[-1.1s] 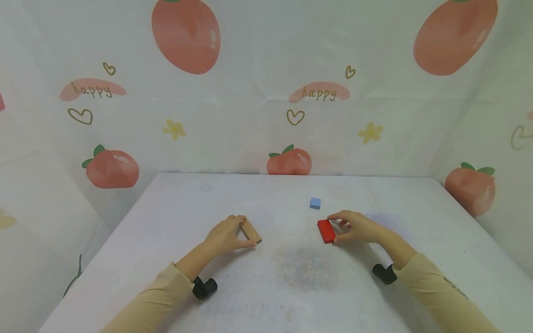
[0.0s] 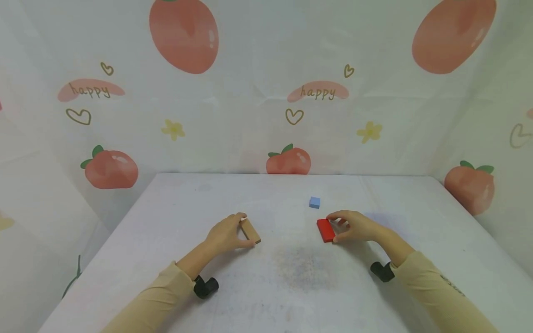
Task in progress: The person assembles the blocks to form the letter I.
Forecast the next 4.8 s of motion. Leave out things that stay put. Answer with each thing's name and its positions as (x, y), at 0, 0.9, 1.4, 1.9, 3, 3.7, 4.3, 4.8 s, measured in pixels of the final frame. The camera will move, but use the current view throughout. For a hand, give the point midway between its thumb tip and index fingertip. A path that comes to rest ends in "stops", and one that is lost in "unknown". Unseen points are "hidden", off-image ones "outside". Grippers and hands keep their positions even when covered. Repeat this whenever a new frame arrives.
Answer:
natural wood rectangular block: (250, 231) (254, 231) (259, 231) (270, 230) (288, 232) (298, 232) (302, 231) (305, 229)
left hand: (247, 232) (250, 232) (256, 232) (266, 231) (285, 232) (295, 232) (300, 230) (302, 229)

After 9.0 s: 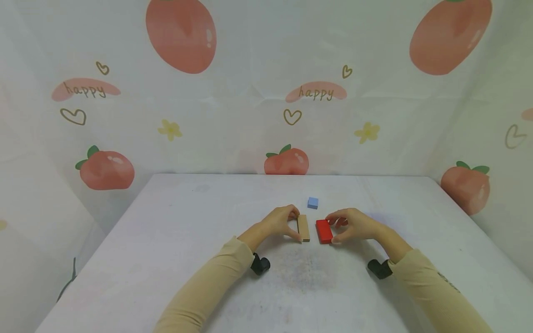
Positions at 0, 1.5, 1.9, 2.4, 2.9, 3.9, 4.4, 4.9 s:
red rectangular block: (324, 231) (321, 234) (320, 237) (319, 240) (318, 244) (316, 248) (316, 251) (315, 253)
right hand: (327, 232) (325, 235) (323, 239) (322, 241) (321, 245) (319, 250) (319, 252) (319, 254)

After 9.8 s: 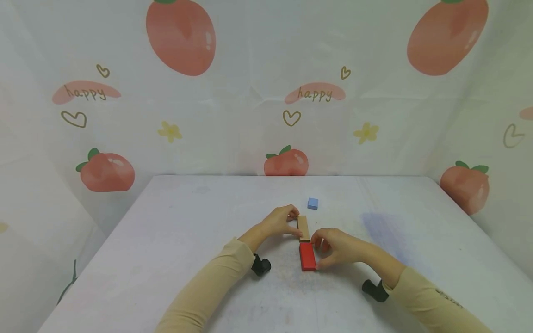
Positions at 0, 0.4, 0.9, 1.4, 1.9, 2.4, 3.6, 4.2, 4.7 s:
right hand: (312, 259) (312, 257) (312, 256) (312, 255) (312, 255) (312, 255) (313, 254) (314, 251) (318, 233)

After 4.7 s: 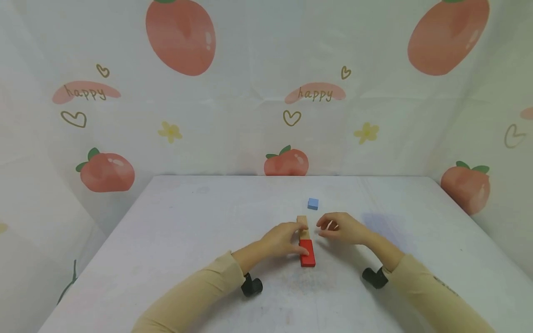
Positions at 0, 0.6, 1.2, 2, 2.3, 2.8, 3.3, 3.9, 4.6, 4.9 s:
right hand: (318, 234) (320, 209) (317, 204) (315, 205) (316, 205) (316, 206) stops

